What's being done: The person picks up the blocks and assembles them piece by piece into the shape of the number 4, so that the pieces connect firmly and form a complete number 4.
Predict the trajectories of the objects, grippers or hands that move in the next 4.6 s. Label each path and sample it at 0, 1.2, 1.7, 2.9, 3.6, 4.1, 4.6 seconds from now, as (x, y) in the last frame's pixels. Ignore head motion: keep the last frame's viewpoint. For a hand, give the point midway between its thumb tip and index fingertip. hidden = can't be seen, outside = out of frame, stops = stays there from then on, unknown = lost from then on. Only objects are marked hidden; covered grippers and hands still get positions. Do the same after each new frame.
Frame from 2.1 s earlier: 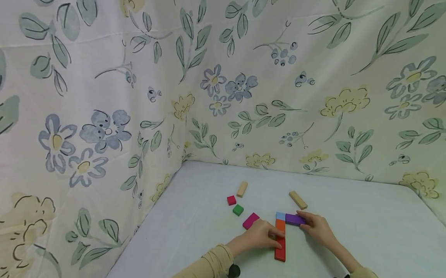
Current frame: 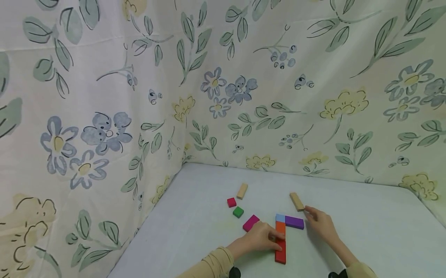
long plain wooden block: (297, 202) (295, 201) (294, 201) (300, 202) (294, 193) (284, 194) (282, 199)
right hand: (308, 213) (300, 204) (299, 204) (304, 202) (298, 194) (289, 194) (285, 199)

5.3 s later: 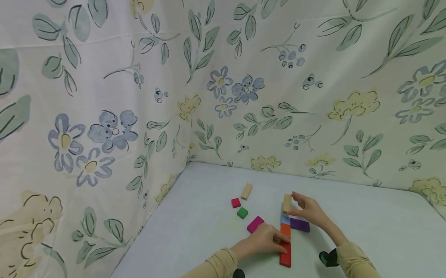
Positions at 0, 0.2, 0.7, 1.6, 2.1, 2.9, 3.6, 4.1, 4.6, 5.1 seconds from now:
right hand: (290, 204) (291, 204) (290, 206) (288, 207) (288, 210) (288, 209) (291, 204) (295, 202) (298, 203) (292, 218)

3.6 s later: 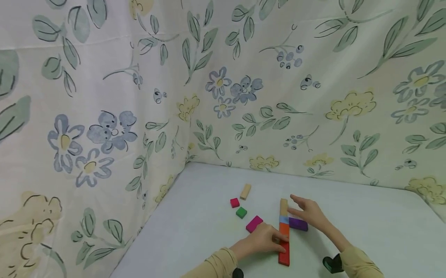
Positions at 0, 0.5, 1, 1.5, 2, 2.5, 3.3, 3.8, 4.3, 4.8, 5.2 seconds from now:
left hand: (289, 248) (289, 248) (289, 248) (289, 248) (288, 247) (288, 247) (289, 248) (289, 248) (289, 238) (272, 222) (260, 219)
right hand: (289, 204) (293, 202) (296, 202) (291, 217) (288, 225) (287, 226) stops

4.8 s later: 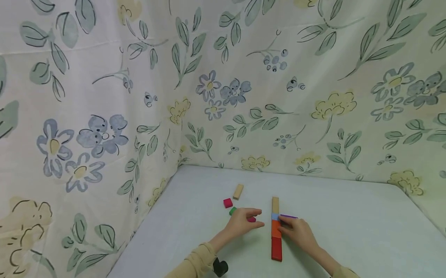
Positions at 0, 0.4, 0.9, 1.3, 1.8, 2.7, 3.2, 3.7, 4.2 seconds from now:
magenta rectangular block: (251, 220) (251, 220) (251, 220) (248, 223) (247, 222) (248, 222) (248, 222) (249, 216) (250, 207)
left hand: (263, 219) (252, 217) (247, 222) (247, 224) (247, 226) (247, 225) (246, 224) (248, 218) (248, 210)

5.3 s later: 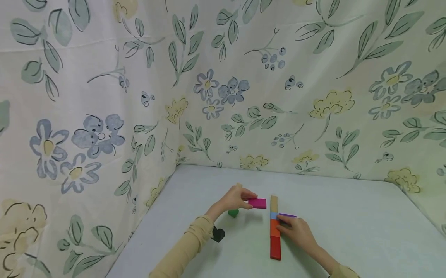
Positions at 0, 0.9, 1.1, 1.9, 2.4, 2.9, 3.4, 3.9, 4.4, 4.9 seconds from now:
magenta rectangular block: (257, 203) (261, 211) (261, 212) (262, 215) stops
left hand: (256, 203) (259, 211) (259, 212) (260, 215) (260, 216) (261, 215) (261, 214) (261, 215) (259, 213) (254, 205)

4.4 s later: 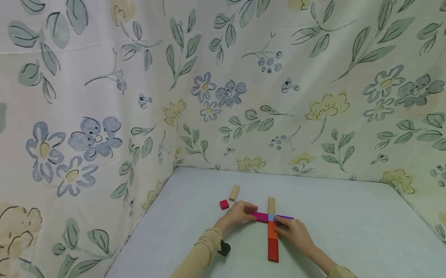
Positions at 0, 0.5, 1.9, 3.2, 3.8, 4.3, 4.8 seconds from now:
small red square block: (224, 205) (224, 205) (224, 205) (224, 203) (223, 201) (226, 196) (230, 189)
left hand: (257, 215) (252, 207) (222, 200) (223, 205) (223, 203) (225, 197) (229, 190)

